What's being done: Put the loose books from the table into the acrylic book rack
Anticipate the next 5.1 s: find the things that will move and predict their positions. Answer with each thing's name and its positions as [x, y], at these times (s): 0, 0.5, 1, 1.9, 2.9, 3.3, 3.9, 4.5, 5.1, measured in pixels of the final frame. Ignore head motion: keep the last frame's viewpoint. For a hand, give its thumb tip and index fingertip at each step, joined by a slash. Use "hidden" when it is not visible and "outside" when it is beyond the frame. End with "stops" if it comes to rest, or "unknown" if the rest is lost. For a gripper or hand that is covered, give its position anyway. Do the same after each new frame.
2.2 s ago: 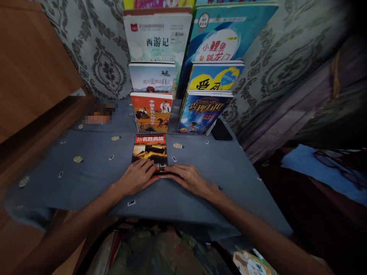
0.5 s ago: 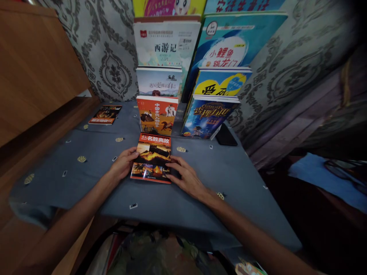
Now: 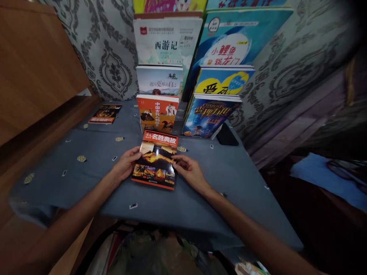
red-titled book with palace photo cover: [156, 159] [159, 162] [158, 162] [165, 174] [166, 175] [166, 175] [166, 175] [166, 150] [160, 110]
left hand: [145, 154]/[147, 148] [147, 155]/[151, 151] [148, 148]/[153, 145] [159, 191]/[170, 186] [163, 194]/[167, 183] [154, 164]/[153, 157] [169, 195]/[171, 181] [144, 148]/[148, 150] [129, 103]/[135, 114]
right hand: [173, 165]/[170, 159] [176, 160]/[174, 156] [183, 153]/[183, 144] [166, 164]/[159, 163] [181, 168]/[174, 158] [180, 168]/[174, 158] [183, 167]/[178, 163] [180, 159]/[176, 152] [168, 124]/[166, 122]

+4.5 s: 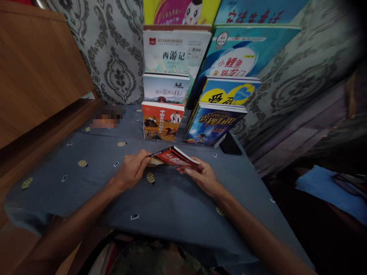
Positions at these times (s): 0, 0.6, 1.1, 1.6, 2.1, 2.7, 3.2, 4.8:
red-titled book with palace photo cover: [170, 159] [166, 118] [165, 117] [165, 120] [165, 122] [163, 123] stops
left hand: [149, 157]/[152, 159] [137, 111]/[140, 121] [143, 106]/[146, 111] [145, 113]/[147, 114] [143, 119]/[147, 118] [146, 120]/[146, 113] [145, 119]/[147, 119] unknown
right hand: [185, 169]/[180, 161] [173, 133]/[171, 130] [178, 123]/[176, 122] [179, 128]/[178, 130] [180, 128]/[178, 129] [178, 131]/[178, 124] [176, 132]/[174, 125] [172, 154]/[166, 146]

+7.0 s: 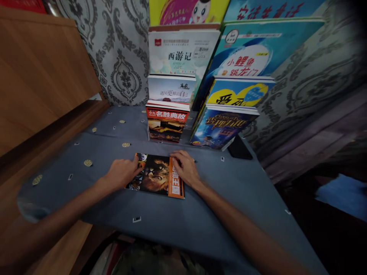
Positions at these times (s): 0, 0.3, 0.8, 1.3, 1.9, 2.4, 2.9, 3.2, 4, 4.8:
left hand: [142, 168]/[137, 158] [147, 164]/[146, 158] [142, 173]/[139, 167] [148, 156]/[151, 153] [149, 155]/[152, 151] [147, 150]/[148, 144] [148, 150]/[148, 146] [148, 149]/[147, 146] [114, 166]/[111, 168] [157, 156]/[161, 155]
right hand: [174, 159]/[168, 157] [159, 176]/[157, 170] [169, 185]/[163, 175] [157, 173]/[154, 164] [165, 165]/[168, 153] [166, 166]/[169, 154] [166, 163]/[168, 151] [166, 163]/[168, 152] [167, 165]/[167, 154] [172, 160]/[172, 151]

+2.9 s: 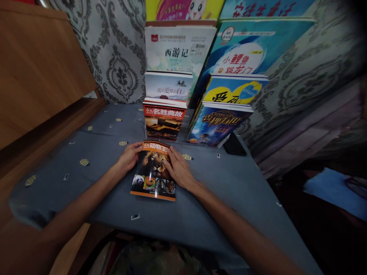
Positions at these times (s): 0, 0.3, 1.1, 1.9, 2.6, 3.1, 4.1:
left hand: [145, 147]/[145, 143] [145, 147]/[144, 144] [110, 164]/[108, 166] [154, 154]/[158, 153] [153, 155]/[160, 153] [155, 153]/[160, 153] [151, 148]/[158, 145]
right hand: [163, 161]/[165, 149] [164, 161]/[165, 149] [164, 163]/[164, 152] [169, 157]/[169, 148] [171, 200]/[167, 184] [170, 199]/[167, 184] [168, 162]/[166, 155]

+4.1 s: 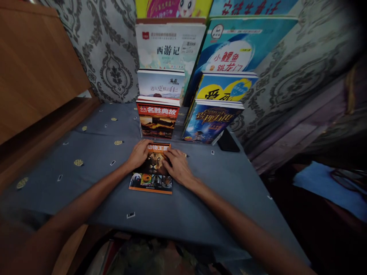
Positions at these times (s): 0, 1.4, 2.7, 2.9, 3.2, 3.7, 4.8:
orange-titled book with lion cover: [153, 167] [152, 167] [129, 157] [129, 157] [129, 158] [133, 164] [142, 159]
left hand: [146, 146]/[154, 144] [144, 146]/[147, 143] [150, 160]/[148, 162] [152, 162]/[148, 162] [147, 161]/[145, 159] [127, 156]/[124, 153] [143, 184]/[145, 171]
right hand: [163, 160]/[161, 153] [164, 154]/[165, 146] [162, 158]/[157, 152] [163, 158]/[156, 151] [157, 165]/[150, 162] [156, 165]/[153, 164] [159, 154]/[155, 148]

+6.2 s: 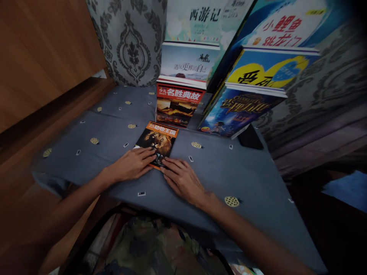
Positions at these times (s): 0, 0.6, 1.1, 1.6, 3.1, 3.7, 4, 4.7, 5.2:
orange-titled book with lion cover: [155, 144] [155, 145] [156, 146] [154, 147] [155, 147] [166, 143] [166, 144] [177, 121] [174, 160]
left hand: [152, 167]/[157, 158] [143, 158]/[147, 156] [147, 140]/[150, 139] [152, 127]/[155, 127] [153, 124]/[152, 124] [153, 122]/[157, 123] [149, 120]/[155, 126] [150, 99]/[161, 105] [154, 162]/[167, 157]
right hand: [164, 175]/[157, 170] [165, 175]/[158, 171] [165, 171]/[160, 165] [169, 148]/[165, 142] [172, 141]/[173, 131] [181, 137]/[180, 142] [181, 137]/[180, 142] [199, 129]/[193, 126] [196, 165]/[186, 161]

